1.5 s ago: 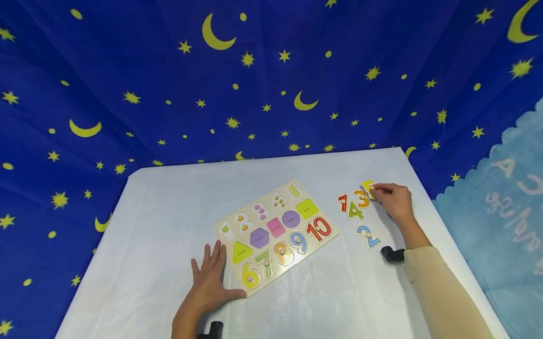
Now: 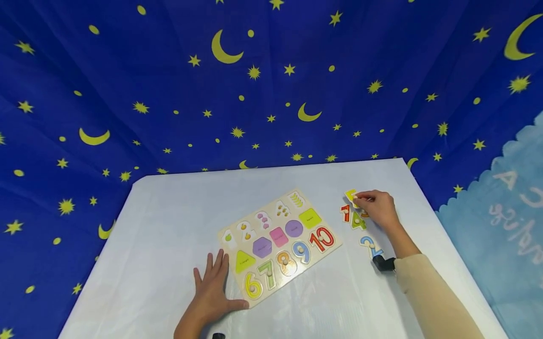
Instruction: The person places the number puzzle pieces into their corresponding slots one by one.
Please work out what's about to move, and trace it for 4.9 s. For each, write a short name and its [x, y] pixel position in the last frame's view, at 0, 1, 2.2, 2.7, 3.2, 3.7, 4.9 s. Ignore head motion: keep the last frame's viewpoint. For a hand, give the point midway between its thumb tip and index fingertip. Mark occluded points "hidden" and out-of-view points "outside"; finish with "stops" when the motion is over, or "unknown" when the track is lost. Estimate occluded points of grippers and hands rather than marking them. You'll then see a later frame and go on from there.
yellow number 5 puzzle piece: [353, 198] [340, 198] [321, 199] [315, 199] [307, 199] [301, 199] [294, 197]
right hand: [355, 198] [342, 198] [322, 199] [316, 200] [309, 199] [302, 199] [295, 199]

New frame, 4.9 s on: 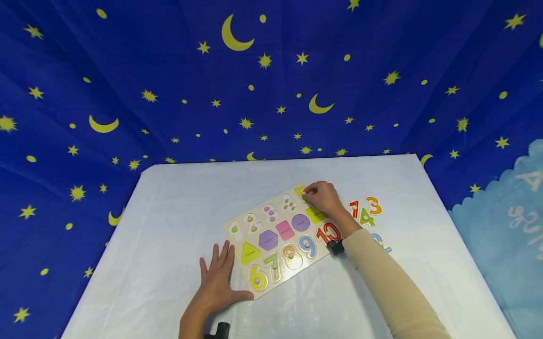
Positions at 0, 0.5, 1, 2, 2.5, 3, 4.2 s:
right hand: [302, 194] [303, 195] [309, 200] [338, 209] [353, 223] [364, 230] [379, 241]

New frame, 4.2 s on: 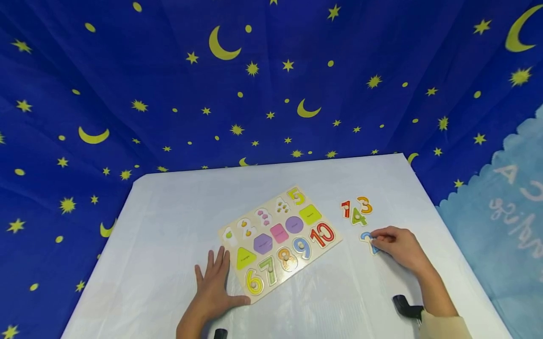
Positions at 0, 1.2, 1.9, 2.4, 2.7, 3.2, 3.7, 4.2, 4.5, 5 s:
blue number 2 puzzle piece: [370, 242] [368, 239] [360, 236] [349, 235] [343, 233] [329, 232] [319, 232] [305, 231] [298, 230] [291, 232]
right hand: [370, 239] [370, 237] [362, 236] [350, 235] [344, 234] [329, 232] [319, 232] [305, 231] [298, 231] [291, 231]

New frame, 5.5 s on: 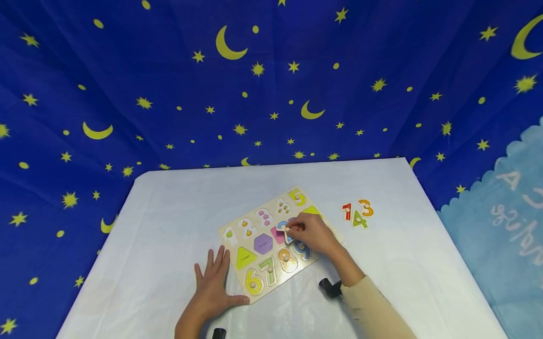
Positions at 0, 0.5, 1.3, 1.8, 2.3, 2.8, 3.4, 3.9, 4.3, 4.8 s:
blue number 2 puzzle piece: [285, 232] [278, 231] [270, 230] [263, 228] [252, 227] [249, 227] stops
right hand: [285, 232] [278, 231] [269, 230] [262, 228] [253, 225] [249, 225] [245, 226] [245, 227] [254, 223] [267, 222]

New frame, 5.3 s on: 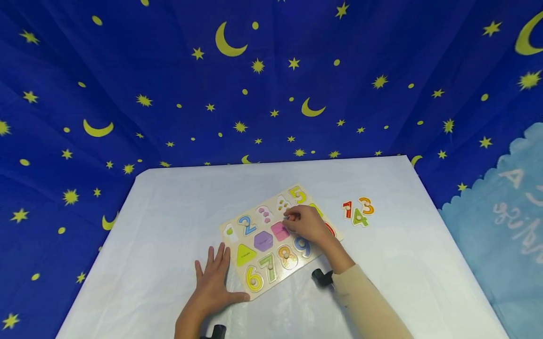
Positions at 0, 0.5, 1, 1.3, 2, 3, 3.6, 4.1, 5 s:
green number 4 puzzle piece: [360, 218] [360, 218] [360, 218] [359, 218] [358, 215] [356, 217] [348, 217] [338, 213] [315, 209]
right hand: [282, 219] [308, 216] [322, 216] [331, 216] [356, 217] [357, 219] [348, 217] [338, 215] [315, 211]

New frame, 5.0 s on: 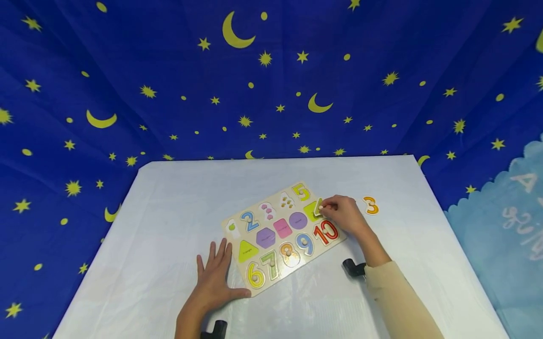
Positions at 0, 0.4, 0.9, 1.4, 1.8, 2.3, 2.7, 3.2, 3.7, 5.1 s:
green number 4 puzzle piece: [319, 207] [311, 206] [302, 203] [291, 201] stops
right hand: [319, 209] [310, 207] [299, 204] [290, 203] [284, 203] [283, 201] [284, 202] [286, 202] [297, 203] [339, 203]

